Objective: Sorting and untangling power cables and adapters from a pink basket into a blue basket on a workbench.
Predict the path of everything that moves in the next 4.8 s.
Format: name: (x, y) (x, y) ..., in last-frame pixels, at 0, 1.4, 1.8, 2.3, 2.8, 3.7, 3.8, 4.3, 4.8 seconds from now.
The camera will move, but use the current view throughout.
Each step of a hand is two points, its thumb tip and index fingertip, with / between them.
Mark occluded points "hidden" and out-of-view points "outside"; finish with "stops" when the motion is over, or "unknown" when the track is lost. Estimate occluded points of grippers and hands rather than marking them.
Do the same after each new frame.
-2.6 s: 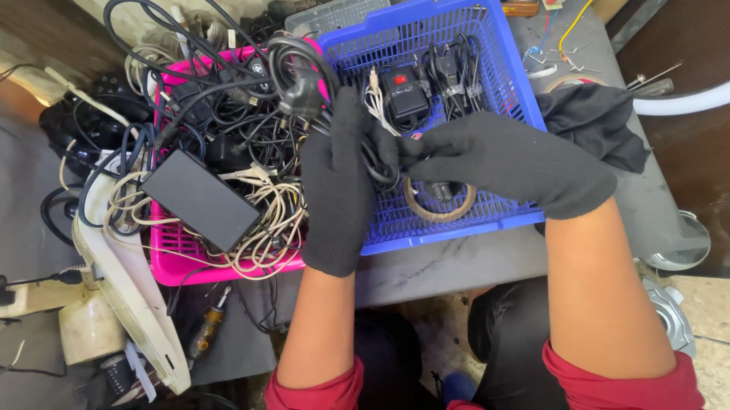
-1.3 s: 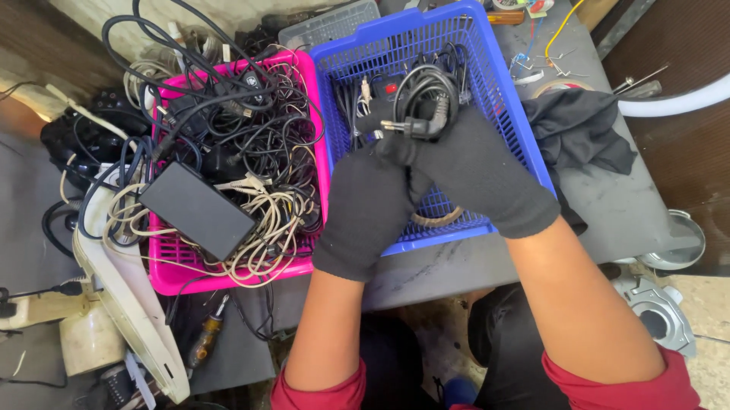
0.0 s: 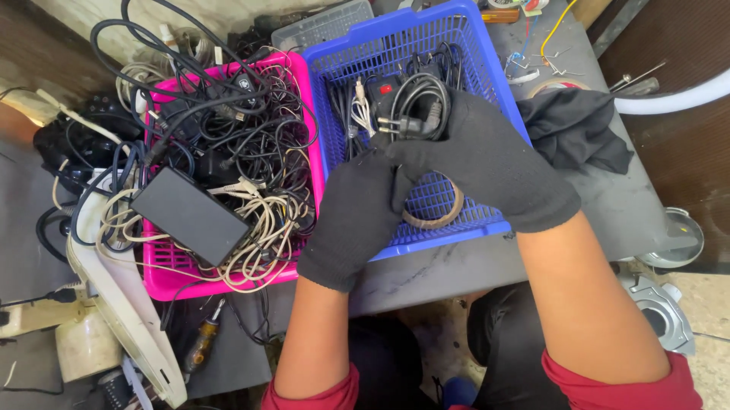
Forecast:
coiled black power cable: (415, 118) (414, 123) (424, 126) (423, 127) (433, 141) (427, 125) (423, 125) (424, 141) (417, 145)
left hand: (417, 166)/(409, 168) (404, 166)/(415, 217) (408, 174)/(403, 204) (418, 178)/(401, 202) (414, 206)/(424, 210) (417, 171)/(399, 186) (415, 166)/(396, 177) (426, 171)/(417, 174) (414, 182)/(402, 193)
right hand: (383, 148)/(382, 134) (377, 138)/(369, 117) (370, 156)/(378, 115) (373, 153)/(376, 119) (384, 169)/(389, 121) (369, 147)/(383, 128) (370, 143)/(377, 118) (421, 97)/(420, 143) (404, 133)/(369, 101)

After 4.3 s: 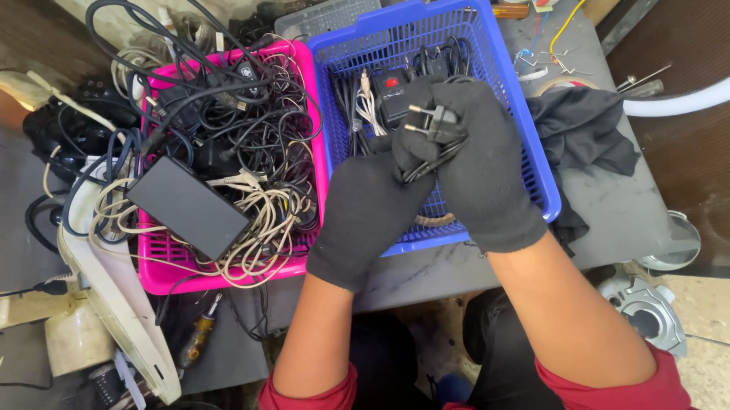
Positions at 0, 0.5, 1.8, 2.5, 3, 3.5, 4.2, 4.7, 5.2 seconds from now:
coiled black power cable: (433, 137) (425, 141) (362, 111) (400, 120) (387, 115) (395, 118) (368, 107) (358, 108) (336, 105)
roll of clear tape: (433, 214) (433, 214) (440, 131) (448, 129) (421, 114) (415, 131) (394, 106) (400, 106) (385, 105)
left hand: (433, 168)/(423, 171) (420, 179)/(407, 190) (395, 130)/(384, 176) (437, 164)/(401, 195) (417, 151)/(388, 187) (421, 151)/(390, 191) (396, 134)/(386, 180) (397, 134)/(394, 158) (390, 133)/(374, 176)
right hand: (434, 91)/(431, 139) (415, 128)/(379, 94) (457, 109)/(467, 107) (455, 124)/(441, 106) (436, 119)/(431, 106) (432, 124)/(432, 130) (439, 131)/(436, 145) (418, 125)/(398, 135) (394, 155)/(368, 104)

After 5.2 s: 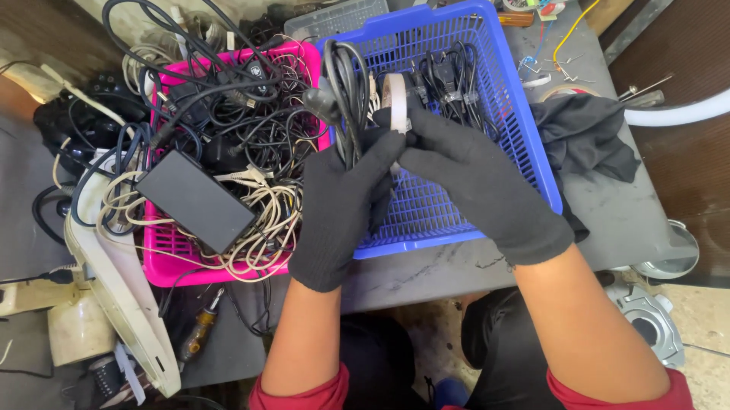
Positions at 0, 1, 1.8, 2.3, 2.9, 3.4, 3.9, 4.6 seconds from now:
coiled black power cable: (344, 107) (374, 108) (400, 111) (425, 117) (407, 117) (403, 115) (417, 116) (425, 125)
roll of clear tape: (395, 107) (420, 145) (419, 162) (435, 162) (424, 155) (441, 152) (443, 145) (448, 146)
left hand: (397, 136)/(380, 177) (378, 152)/(383, 157) (391, 153)/(390, 136) (402, 162)/(405, 133) (396, 167)/(370, 99) (402, 160)/(372, 90) (420, 158)/(422, 132) (432, 179)/(437, 156)
right hand: (400, 157)/(376, 107) (405, 152)/(398, 148) (392, 153)/(430, 192) (405, 156)/(458, 188) (408, 154)/(409, 170) (406, 151)/(409, 164) (407, 151)/(425, 145) (415, 159)/(409, 135)

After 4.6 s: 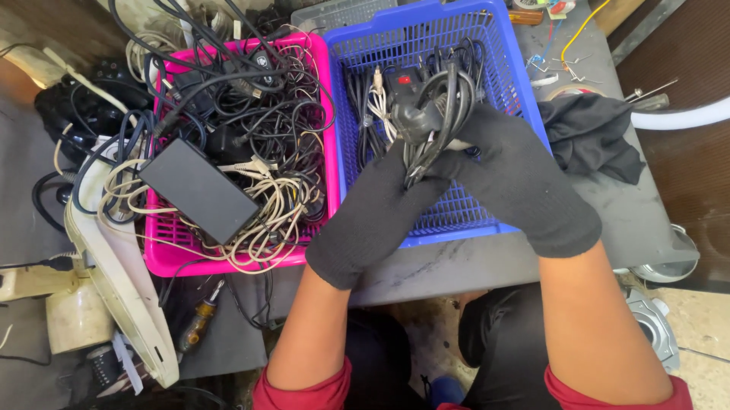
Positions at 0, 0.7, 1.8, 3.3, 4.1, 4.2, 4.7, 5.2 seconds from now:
coiled black power cable: (436, 123) (451, 121) (408, 113) (459, 166) (446, 133) (445, 130) (446, 114) (453, 97)
roll of clear tape: (459, 145) hidden (474, 146) (486, 218) (419, 172) (412, 167) (375, 143) (399, 153)
left hand: (442, 178)/(446, 155) (438, 176)/(408, 101) (442, 159)/(439, 140) (457, 238)/(434, 236) (443, 202)/(425, 205) (438, 202)/(421, 204) (442, 167)/(445, 140) (430, 155)/(406, 145)
right hand: (426, 157)/(419, 132) (416, 145)/(406, 102) (435, 145)/(432, 140) (425, 234)/(393, 87) (407, 167)/(395, 143) (405, 166)/(388, 144) (411, 147)/(388, 108) (419, 120)/(428, 190)

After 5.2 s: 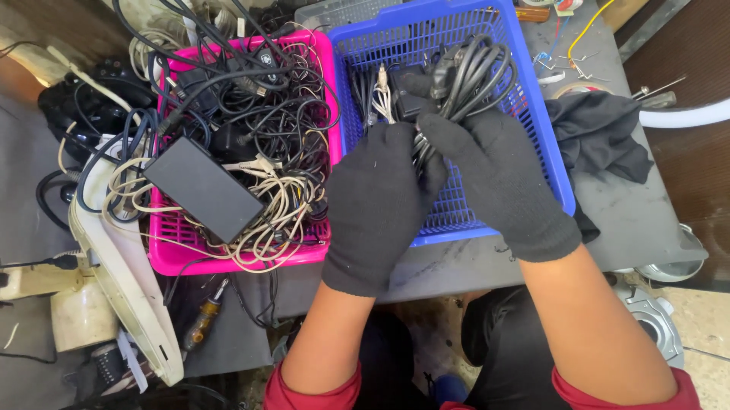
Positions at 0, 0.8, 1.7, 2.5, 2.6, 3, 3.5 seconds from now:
coiled black power cable: (459, 96) (464, 97) (479, 98) (485, 95) (478, 95) (475, 104) (466, 113)
roll of clear tape: (403, 153) (444, 171) (464, 185) (467, 184) (455, 181) (436, 162) (395, 124)
left hand: (435, 154)/(410, 144) (434, 150)/(428, 168) (452, 148)/(452, 160) (461, 137)/(464, 132) (451, 135)/(440, 164) (431, 130)/(409, 183) (428, 122)/(408, 189)
right hand: (423, 119)/(432, 190) (435, 119)/(436, 161) (474, 143)/(455, 129) (478, 131)/(465, 109) (453, 149)/(472, 180) (443, 148)/(455, 187) (430, 146)/(414, 106)

